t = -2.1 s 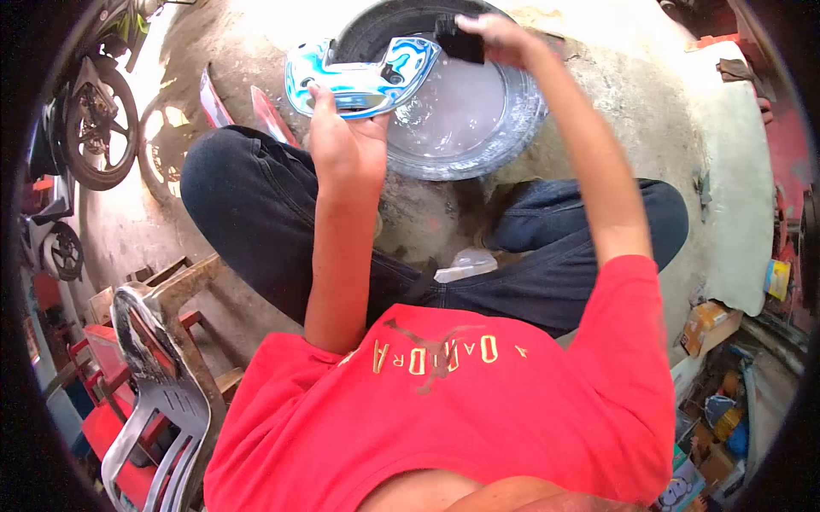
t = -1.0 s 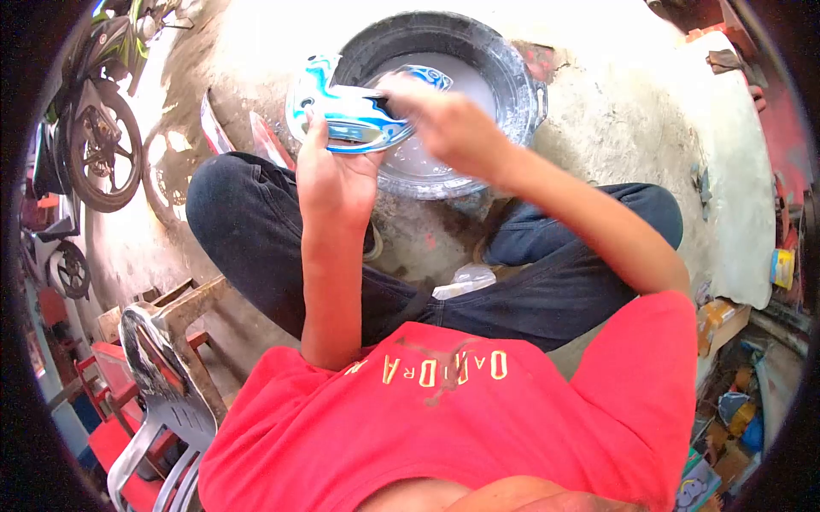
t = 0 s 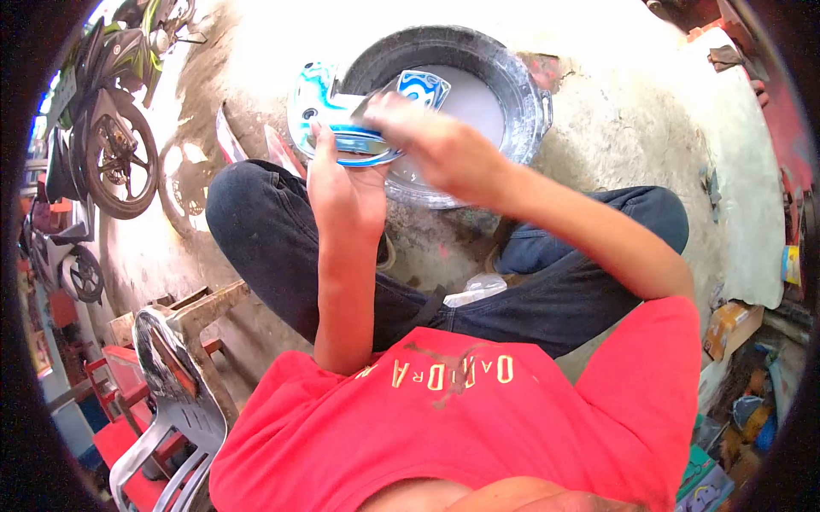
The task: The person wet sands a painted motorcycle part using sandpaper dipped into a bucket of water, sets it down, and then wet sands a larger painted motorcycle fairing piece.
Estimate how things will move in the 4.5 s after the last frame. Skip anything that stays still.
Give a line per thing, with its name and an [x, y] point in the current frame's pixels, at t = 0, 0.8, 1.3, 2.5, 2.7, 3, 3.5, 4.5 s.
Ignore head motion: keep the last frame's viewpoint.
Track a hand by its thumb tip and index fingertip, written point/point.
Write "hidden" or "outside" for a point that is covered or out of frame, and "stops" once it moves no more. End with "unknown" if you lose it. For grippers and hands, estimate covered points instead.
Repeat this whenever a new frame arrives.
blue and white U-shaped motorcycle cover: [355, 124] [376, 127] [360, 134] [367, 125] [377, 124] [385, 123] [374, 131] [378, 132]
dark sandpaper piece: [368, 110] [431, 79] [365, 115] [393, 96] [429, 73] [399, 87] [386, 99] [381, 97]
left hand: [318, 125]/[344, 103] [327, 122]/[355, 101] [326, 124]/[349, 101] [321, 125]/[347, 101] [336, 117]/[361, 97] [362, 116]/[386, 94] [339, 116]/[368, 97] [351, 117]/[364, 81]
right hand: [398, 141]/[371, 115] [433, 100]/[418, 80] [401, 138]/[376, 111] [411, 130]/[387, 103] [432, 90]/[416, 70] [425, 126]/[398, 99] [417, 139]/[385, 108] [411, 139]/[383, 101]

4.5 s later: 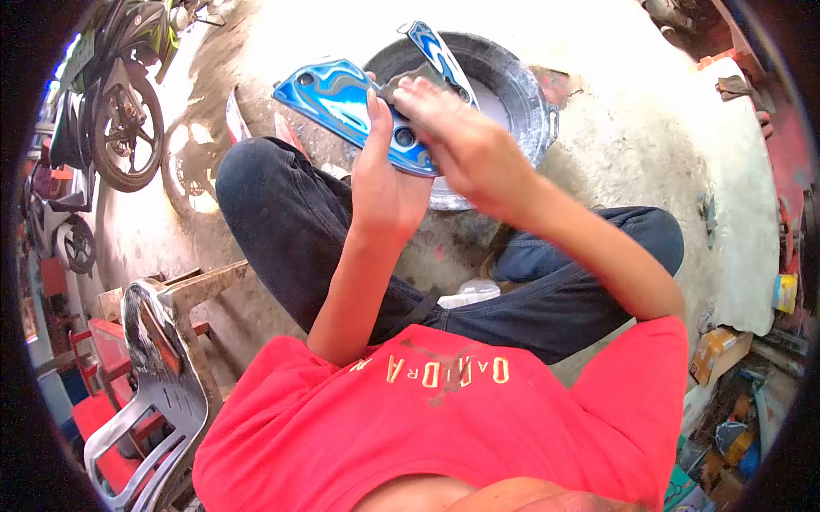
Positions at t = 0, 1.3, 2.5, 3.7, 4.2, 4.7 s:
blue and white U-shaped motorcycle cover: [397, 122] [394, 94] [393, 109] [376, 111] [427, 120] [443, 149]
dark sandpaper piece: [404, 90] [399, 128] [446, 71] [410, 91] [479, 38] [409, 73]
left hand: [374, 104]/[389, 73] [340, 98]/[359, 67] [351, 100]/[361, 72] [333, 107]/[362, 91] [420, 115]/[428, 103] [428, 124]/[442, 124]
right hand: [427, 132]/[405, 93] [427, 170]/[385, 138] [460, 114]/[435, 83] [441, 125]/[407, 98] [484, 47]/[468, 42] [453, 99]/[415, 77]

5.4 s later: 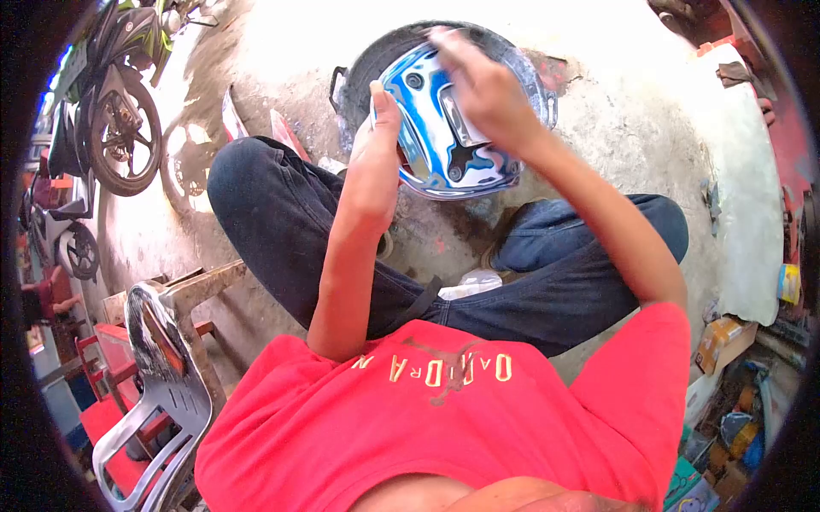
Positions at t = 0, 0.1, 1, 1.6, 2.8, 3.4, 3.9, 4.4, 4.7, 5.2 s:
blue and white U-shaped motorcycle cover: [433, 124] [443, 126] [430, 116] [308, 108] [277, 122] [310, 130] [319, 140] stops
dark sandpaper piece: [442, 37] [459, 39] [419, 35] [390, 88] [313, 151] [320, 172] [326, 187] [290, 145] [281, 55] outside
long red forked motorcycle fairing: [283, 132] [283, 132] [283, 132] [283, 132] [283, 132] [283, 132] [232, 198] [174, 187] [165, 78] outside
left hand: [375, 87]/[419, 88] [386, 87]/[425, 89] [378, 88]/[416, 86] [273, 110]/[302, 79] [283, 128]/[281, 126] [308, 137]/[309, 151] [302, 208]/[301, 221] [264, 171]/[260, 185] [238, 77]/[228, 94] outside
right hand: [451, 72]/[436, 38] [460, 61]/[450, 34] [440, 74]/[423, 33] [425, 124]/[387, 98] [303, 151]/[310, 145] [309, 187]/[317, 180] [297, 180]/[320, 178] [264, 142]/[274, 149] [256, 41]/[270, 52] outside

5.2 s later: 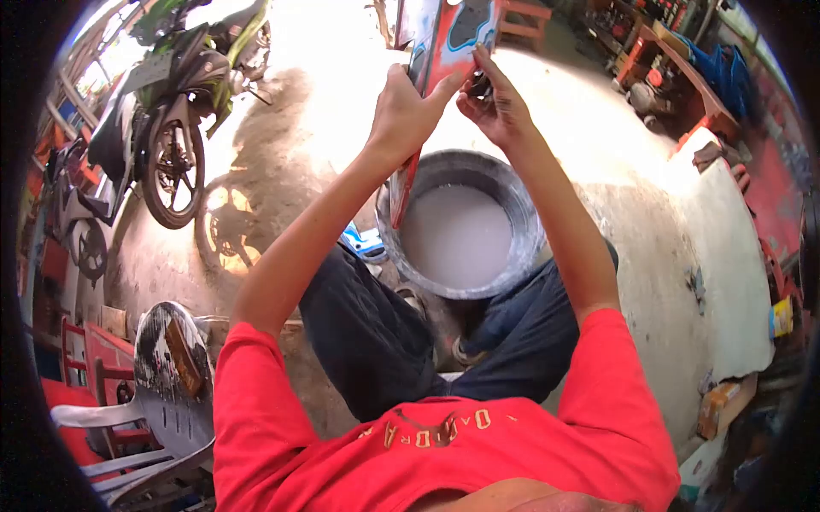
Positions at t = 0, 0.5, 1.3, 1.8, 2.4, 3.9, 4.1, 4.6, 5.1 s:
dark sandpaper piece: [478, 84] [494, 221] [485, 249] [488, 246] [490, 248] [509, 192] [461, 218] [455, 225] [442, 230]
long red forked motorcycle fairing: [436, 58] [464, 196] [484, 208] [490, 211] [490, 220] [451, 225] [445, 228] [441, 253] [452, 262]
left hand: [463, 78]/[416, 84] [469, 229]/[444, 220] [460, 249]/[438, 244] [457, 246]/[437, 231] [442, 258]/[448, 271] [418, 249]/[425, 257] [412, 254]/[420, 261] [403, 257]/[419, 249] [402, 259]/[420, 248]
right hand: [483, 50]/[473, 65] [497, 186]/[485, 199] [486, 218]/[476, 233] [489, 216]/[479, 237] [492, 214]/[479, 235] [497, 192]/[500, 191] [456, 225]/[455, 216] [455, 240]/[452, 226] [446, 246]/[439, 230]

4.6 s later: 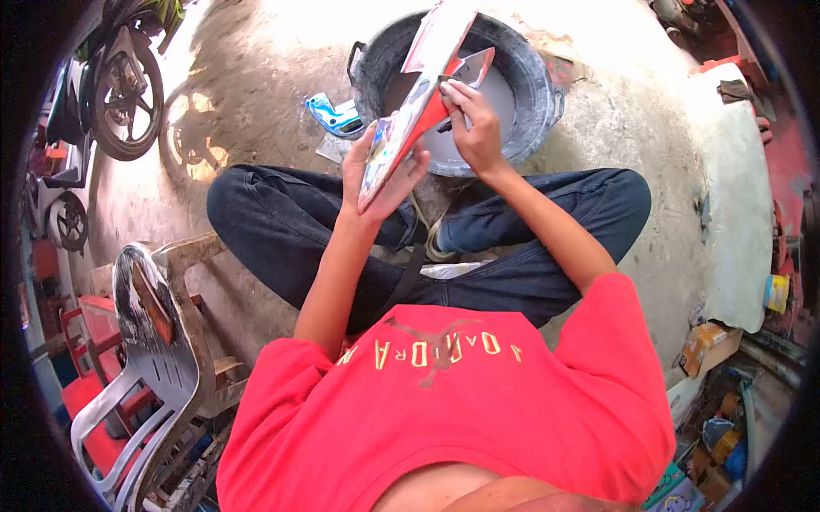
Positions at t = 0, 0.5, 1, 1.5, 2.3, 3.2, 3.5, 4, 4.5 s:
dark sandpaper piece: [448, 86] [430, 92] [406, 113] [396, 121] [395, 129] [381, 151] [396, 133] [395, 114] [395, 122]
left hand: [377, 127]/[398, 116] [376, 130]/[401, 115] [359, 127]/[391, 114] [354, 126]/[391, 111] [355, 135]/[393, 123] [340, 139]/[388, 124] [346, 141]/[383, 125] [347, 151]/[378, 135] [349, 143]/[386, 127]
right hand: [448, 104]/[444, 87] [436, 112]/[426, 91] [424, 141]/[401, 119] [415, 141]/[396, 121] [413, 166]/[384, 146] [409, 179]/[386, 165] [420, 165]/[397, 149] [417, 143]/[394, 126] [413, 157]/[393, 137]

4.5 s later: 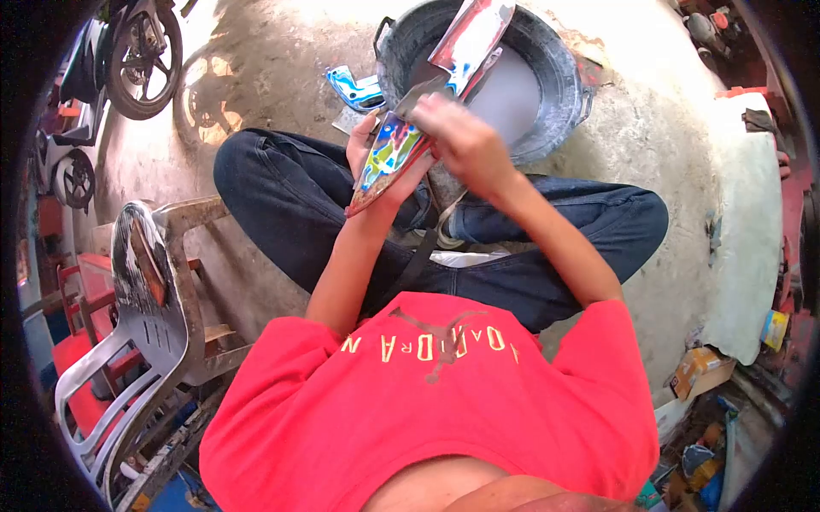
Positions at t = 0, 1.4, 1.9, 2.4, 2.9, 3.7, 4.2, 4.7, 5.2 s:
dark sandpaper piece: [420, 97] [426, 83] [435, 87] [491, 41] [412, 118] [512, 94] [505, 78] [492, 55] [424, 95]
long red forked motorcycle fairing: [439, 87] [441, 83] [439, 97] [440, 101] [439, 97] [439, 106] [453, 111] [445, 104] [442, 90]
left hand: [369, 113]/[410, 101] [365, 121]/[399, 107] [368, 122]/[393, 110] [371, 120]/[394, 108] [364, 124]/[392, 109] [376, 126]/[402, 110] [411, 137]/[423, 129] [380, 128]/[406, 111] [369, 127]/[399, 110]
right hand: [435, 135]/[416, 112] [445, 109]/[428, 91] [457, 101]/[449, 79] [488, 77]/[485, 49] [427, 154]/[405, 135] [512, 91]/[514, 91] [465, 123]/[466, 118] [489, 69]/[489, 68] [444, 131]/[424, 110]

